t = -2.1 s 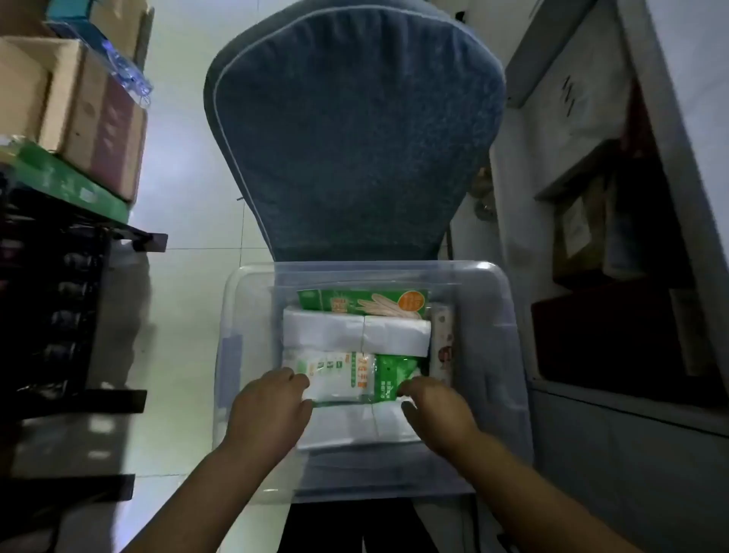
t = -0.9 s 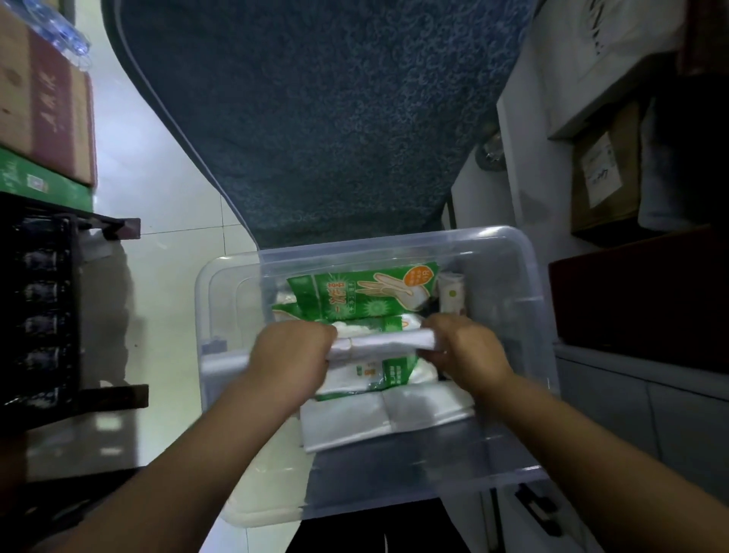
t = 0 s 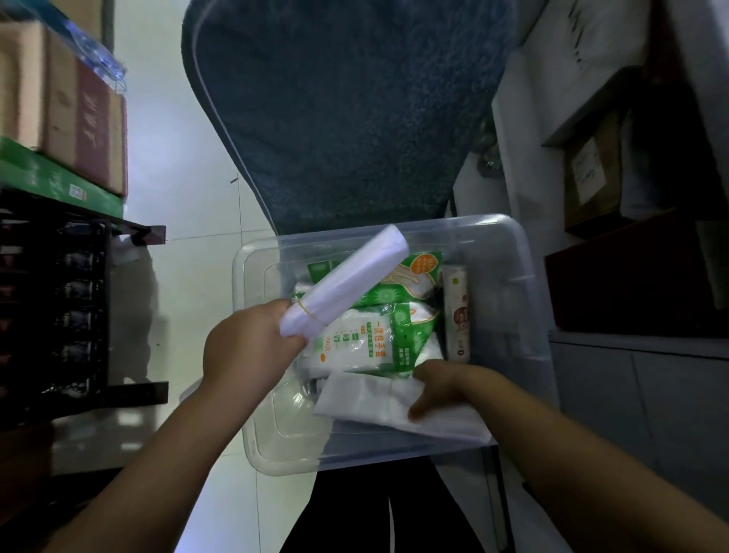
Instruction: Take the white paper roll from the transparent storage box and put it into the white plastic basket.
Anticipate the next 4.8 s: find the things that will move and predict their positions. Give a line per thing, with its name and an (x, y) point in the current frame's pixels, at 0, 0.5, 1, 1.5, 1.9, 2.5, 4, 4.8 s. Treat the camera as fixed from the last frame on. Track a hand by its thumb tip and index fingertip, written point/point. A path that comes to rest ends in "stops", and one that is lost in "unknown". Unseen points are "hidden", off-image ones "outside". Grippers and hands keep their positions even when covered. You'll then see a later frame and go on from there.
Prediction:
rubber-banded white bag bundle: (303, 312) (493, 312) hidden hidden hidden hidden hidden hidden
rubber-banded white bag bundle: (396, 405) (690, 381) hidden hidden outside outside outside outside
left hand: (299, 330)/(291, 333) (442, 314)/(428, 297) outside outside outside outside outside outside
right hand: (407, 413)/(414, 381) (672, 433)/(720, 411) unknown

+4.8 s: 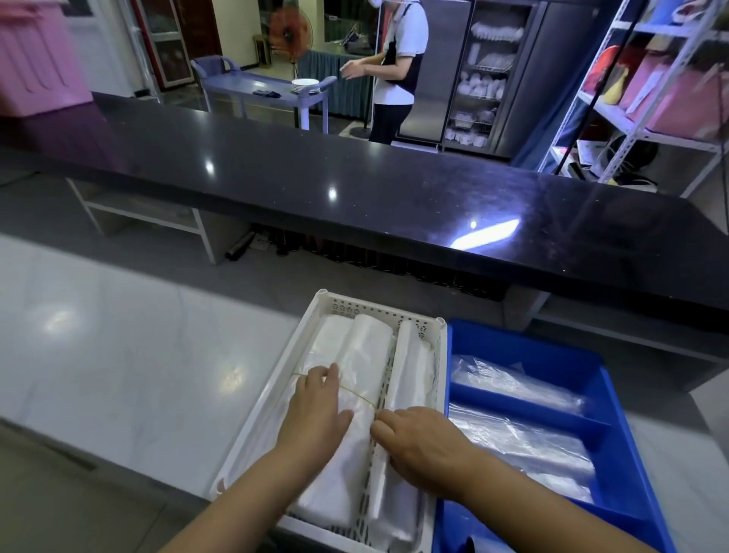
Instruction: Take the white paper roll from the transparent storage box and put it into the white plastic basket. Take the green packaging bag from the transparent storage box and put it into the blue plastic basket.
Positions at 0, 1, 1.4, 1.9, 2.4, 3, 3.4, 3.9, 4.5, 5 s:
loose folded white plastic bags: (402, 416) (392, 435) stops
left hand: (348, 404)/(334, 359) (325, 445)/(328, 439) (246, 465)/(262, 439) outside outside outside outside outside outside outside
right hand: (399, 461)/(387, 445) (366, 371)/(367, 374) (344, 390)/(342, 396) outside outside outside outside outside outside outside

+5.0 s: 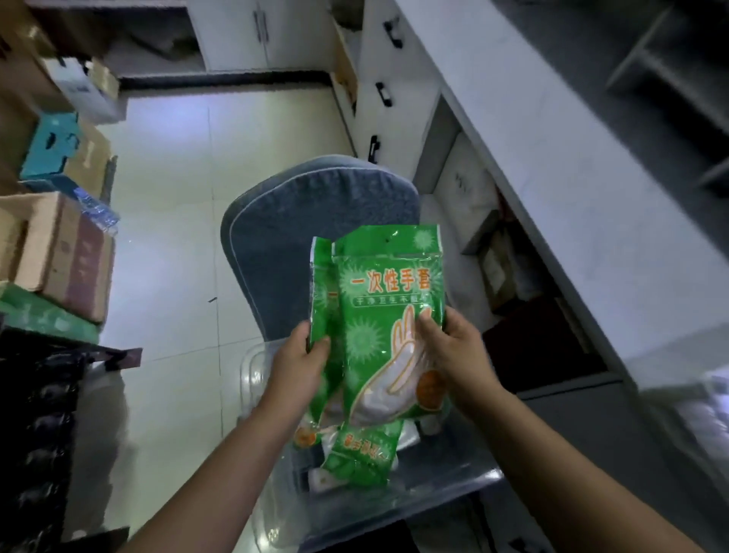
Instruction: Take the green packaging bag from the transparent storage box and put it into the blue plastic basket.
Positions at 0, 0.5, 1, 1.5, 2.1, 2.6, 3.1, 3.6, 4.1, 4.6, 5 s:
green disposable glove packet: (325, 325) (528, 332) outside outside hidden hidden outside outside outside outside outside
green disposable glove packet: (391, 325) (567, 376) outside outside outside outside outside outside outside outside outside
left hand: (327, 332)/(334, 326) (587, 396)/(568, 361) outside outside outside outside outside outside outside outside outside
right hand: (417, 317)/(411, 319) (624, 372)/(615, 368) outside outside unknown

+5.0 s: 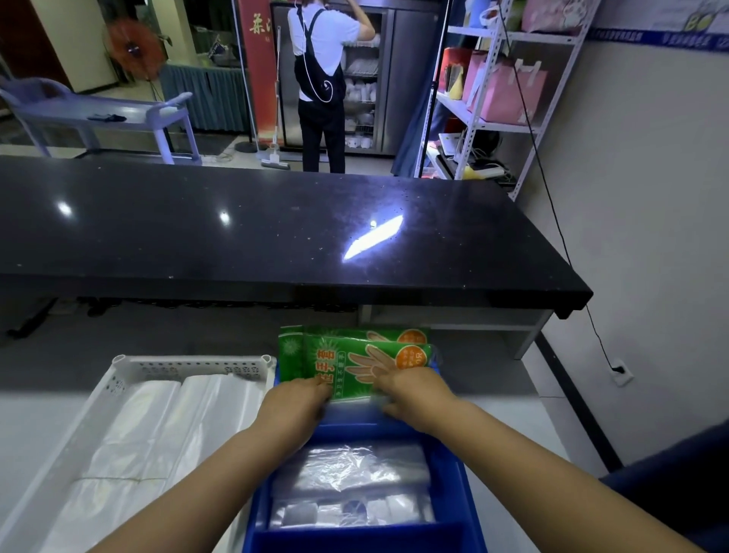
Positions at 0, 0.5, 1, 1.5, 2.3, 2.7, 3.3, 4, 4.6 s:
green disposable glove packet: (355, 365) (359, 370) (358, 376) (340, 397) (361, 378) (358, 371) (349, 365) stops
thin clear plastic bundle: (353, 410) (364, 411) (364, 411) (364, 411) (364, 411) (364, 411) (363, 417) (322, 437) (322, 437)
left hand: (315, 403)/(322, 400) (307, 368)/(314, 339) (354, 371)/(348, 346) (404, 396)/(398, 391) (365, 370)/(363, 364) (298, 360)/(308, 327) (327, 446)/(320, 445) (204, 500)/(209, 498) outside
right hand: (385, 402)/(376, 383) (441, 355)/(442, 345) (433, 358)/(428, 359) (438, 371)/(433, 363) (423, 360)/(417, 352) (420, 344)/(431, 334) (404, 400)/(416, 413) (319, 431)/(346, 440) outside

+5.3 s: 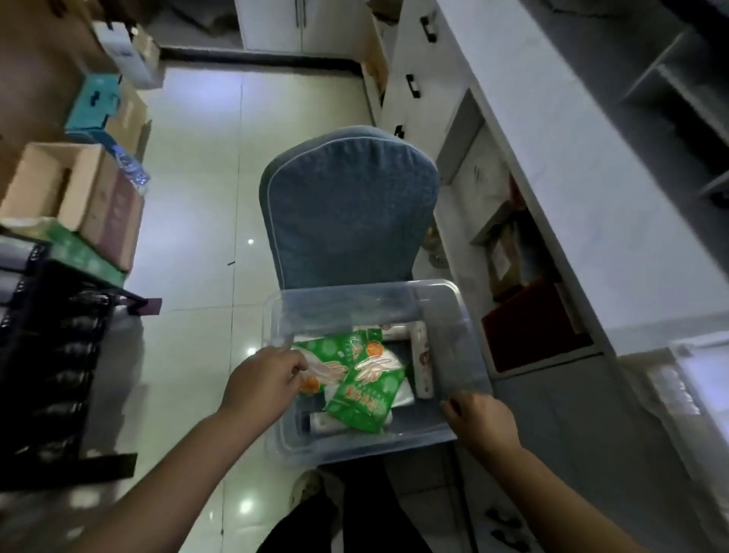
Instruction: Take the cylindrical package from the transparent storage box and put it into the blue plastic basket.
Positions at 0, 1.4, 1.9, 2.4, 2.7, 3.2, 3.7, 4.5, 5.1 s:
white printed cylindrical package: (421, 359) (423, 374) (385, 345) (345, 351) (338, 351) (348, 342) (428, 357) outside outside
white printed cylindrical package: (385, 332) (385, 332) (385, 332) (380, 326) (385, 335) (417, 328) (561, 404) outside outside
left hand: (301, 369)/(308, 364) (362, 367)/(365, 363) (386, 358)/(375, 326) (344, 354)/(330, 343) (342, 356)/(324, 343) (349, 357)/(332, 334) (425, 387)/(413, 353) outside outside
right hand: (447, 401)/(462, 421) (420, 354)/(422, 342) (416, 307)/(421, 316) (398, 328)/(399, 326) (401, 352)/(406, 336) (428, 355)/(442, 341) (546, 456)/(581, 428) outside outside

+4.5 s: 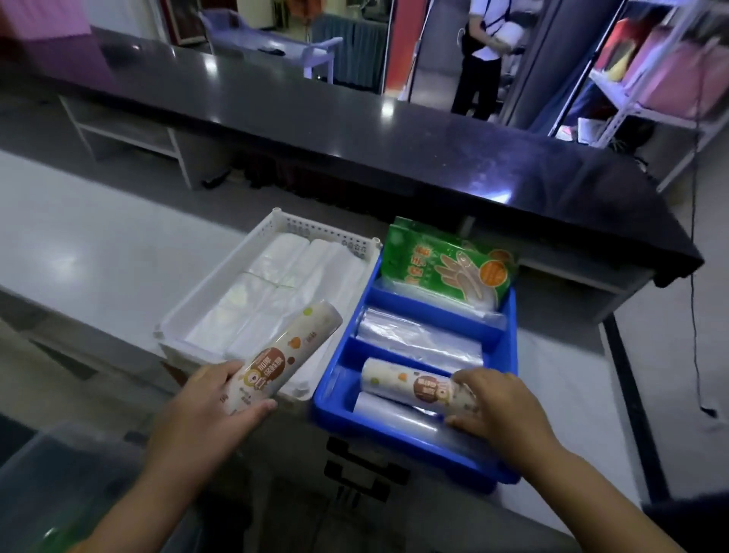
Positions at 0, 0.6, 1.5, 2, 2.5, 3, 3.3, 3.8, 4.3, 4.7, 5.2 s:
white printed cylindrical package: (277, 359) (328, 317) (559, 366) (537, 379) (484, 364) (404, 413) (411, 424) (411, 424) (411, 424) (411, 424) hidden
white printed cylindrical package: (421, 388) (425, 367) (417, 368) (417, 368) (417, 368) (417, 368) (417, 368) hidden hidden hidden hidden
plain translucent plastic roll: (419, 426) (419, 426) (427, 429) (422, 426) (410, 387) (355, 255) (374, 298) (415, 394) (416, 396) (388, 392) (388, 392)
left hand: (277, 405)/(256, 372) (326, 354)/(304, 322) (378, 407)/(392, 391) (379, 410)/(380, 394) (396, 343)/(399, 334) (296, 258)/(307, 222) (320, 296)/(335, 262) (382, 384)/(395, 358) (375, 378)/(383, 345) (269, 371)/(267, 365) outside
right hand: (448, 429)/(454, 385) (428, 392)/(432, 373) (551, 348)/(580, 339) (523, 364)/(550, 346) (461, 366)/(491, 343) (400, 411)/(403, 391) (447, 372)/(445, 367) (438, 424)/(450, 384) (448, 383)/(454, 359) (368, 346)/(367, 346) (56, 477)/(83, 467)

